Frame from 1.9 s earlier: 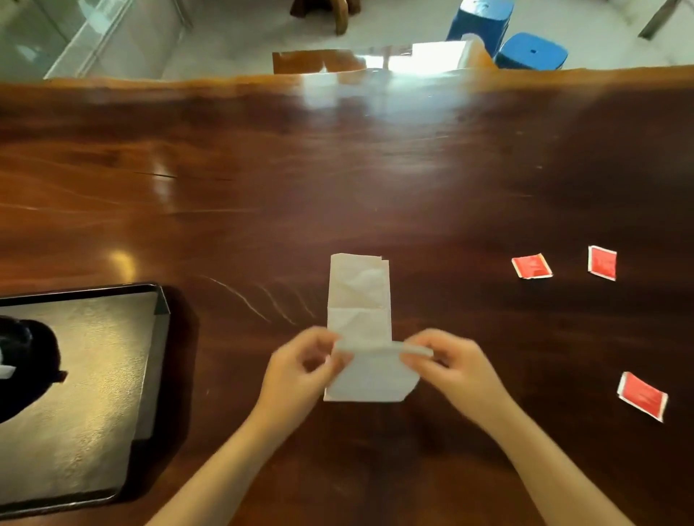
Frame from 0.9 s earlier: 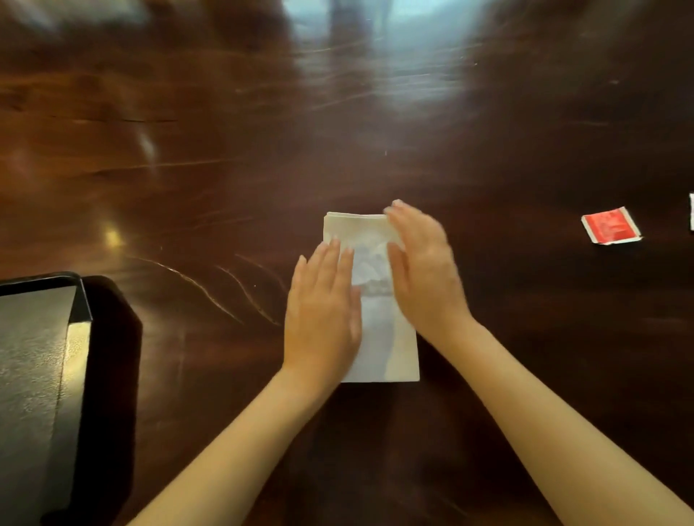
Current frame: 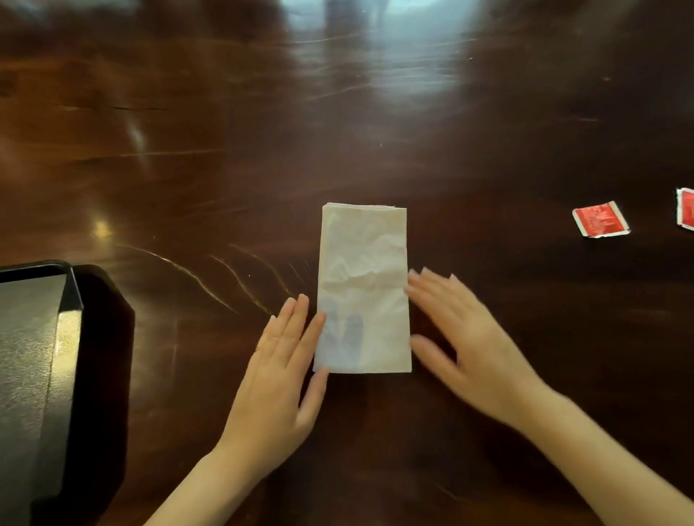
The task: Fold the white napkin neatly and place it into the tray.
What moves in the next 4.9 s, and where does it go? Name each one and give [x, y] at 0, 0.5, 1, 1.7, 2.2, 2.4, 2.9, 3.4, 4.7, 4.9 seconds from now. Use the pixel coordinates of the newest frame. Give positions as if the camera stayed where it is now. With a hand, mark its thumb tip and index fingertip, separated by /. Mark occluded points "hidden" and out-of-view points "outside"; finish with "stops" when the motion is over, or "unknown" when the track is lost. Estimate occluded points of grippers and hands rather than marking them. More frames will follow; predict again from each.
white napkin: [363, 289] [356, 289] [350, 287] [347, 247] [345, 232] [343, 230] stops
left hand: [331, 366]/[328, 304] [303, 361]/[332, 333] [313, 351]/[320, 348] [323, 281]/[329, 277] [312, 225]/[307, 237] [303, 222]/[300, 235] [262, 207]/[253, 190] [337, 228]/[325, 188] [314, 234]/[294, 201] [321, 282]/[314, 266]
right hand: [411, 336]/[405, 283] [401, 363]/[391, 338] [396, 350]/[388, 334] [385, 285]/[382, 258] [378, 228]/[381, 232] [378, 224]/[385, 227] [446, 195]/[438, 183] [351, 231]/[365, 187] [349, 205]/[347, 179] [349, 161]/[354, 172]

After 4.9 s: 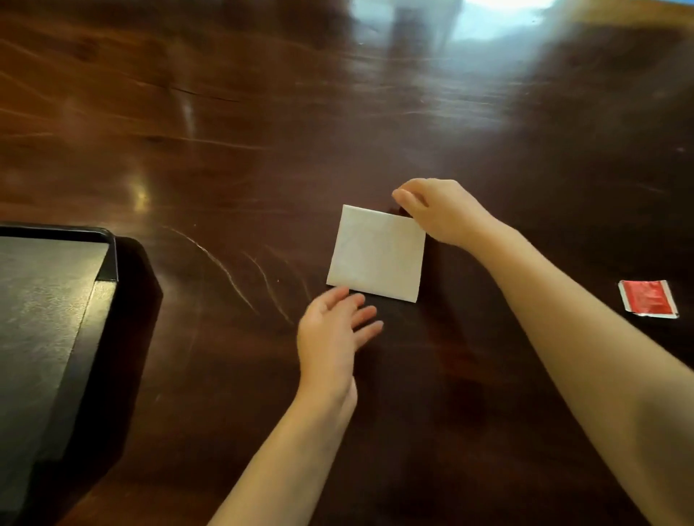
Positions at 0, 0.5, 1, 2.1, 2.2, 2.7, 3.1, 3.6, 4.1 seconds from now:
white napkin: [377, 253] [374, 250] [359, 218] outside outside outside outside outside outside
left hand: [347, 303]/[342, 285] [370, 253]/[349, 253] [343, 227]/[338, 195] outside outside outside outside outside outside
right hand: [398, 187]/[400, 197] [401, 241]/[399, 235] [387, 142]/[409, 191] outside outside outside/[6, 257] outside/[6, 269] [1, 357]/[14, 264] [115, 379]/[184, 291]

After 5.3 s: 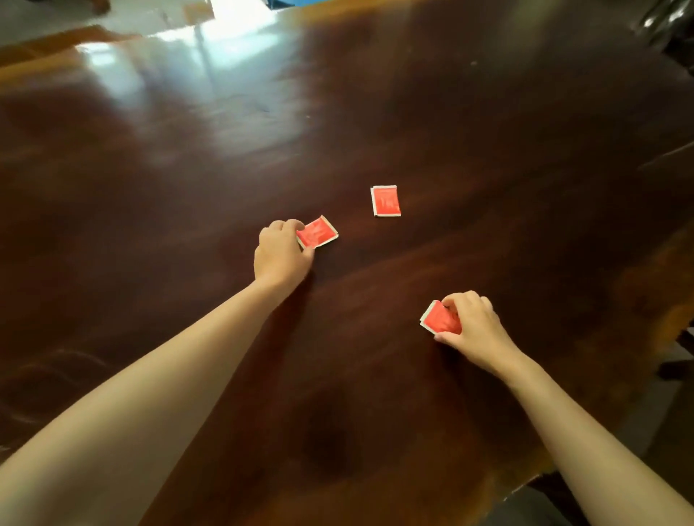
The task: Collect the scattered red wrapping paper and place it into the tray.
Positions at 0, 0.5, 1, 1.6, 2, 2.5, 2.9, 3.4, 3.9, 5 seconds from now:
red paper packet: [317, 233] [303, 231] [306, 228] [311, 224] [315, 221] [277, 228] hidden hidden hidden hidden
red paper packet: [441, 319] [372, 255] [318, 238] [318, 244] [308, 232] [271, 240] [232, 259] [10, 354] hidden hidden
red paper packet: [386, 201] [386, 201] [386, 201] [383, 198] [351, 197] [325, 222] [245, 246] [39, 346] outside outside
left hand: [308, 243]/[300, 225] [312, 251]/[303, 216] [311, 253]/[303, 216] [307, 243]/[310, 224] [303, 239]/[299, 225] [263, 246]/[264, 228] [227, 267]/[226, 245] [24, 374]/[72, 339] outside outside
right hand: [435, 335]/[442, 302] [370, 260]/[367, 234] [318, 240]/[313, 216] [368, 195]/[386, 186] [349, 192]/[355, 185] [321, 207]/[323, 199] [236, 280]/[214, 235] [5, 396]/outside outside outside

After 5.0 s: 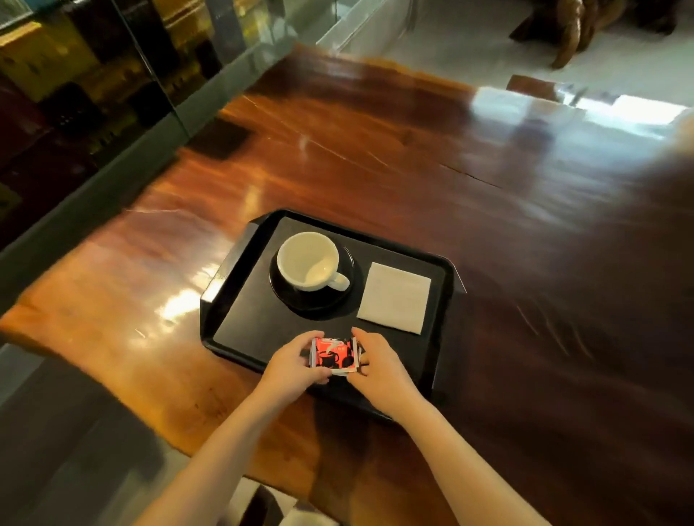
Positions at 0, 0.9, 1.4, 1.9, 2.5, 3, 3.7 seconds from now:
red paper packet: [334, 355] [314, 345] [316, 345] [314, 343] [314, 348] stops
left hand: [329, 372]/[324, 331] [295, 342]/[294, 312] [301, 339]/[303, 317] [302, 354]/[314, 316] [305, 353]/[318, 318] [305, 354]/[317, 316] [297, 360]/[301, 323]
right hand: [342, 371]/[351, 323] [327, 364]/[346, 331] [325, 359]/[341, 330] [320, 356]/[331, 322] [319, 362]/[333, 325] [320, 364]/[334, 323] [331, 369]/[340, 347]

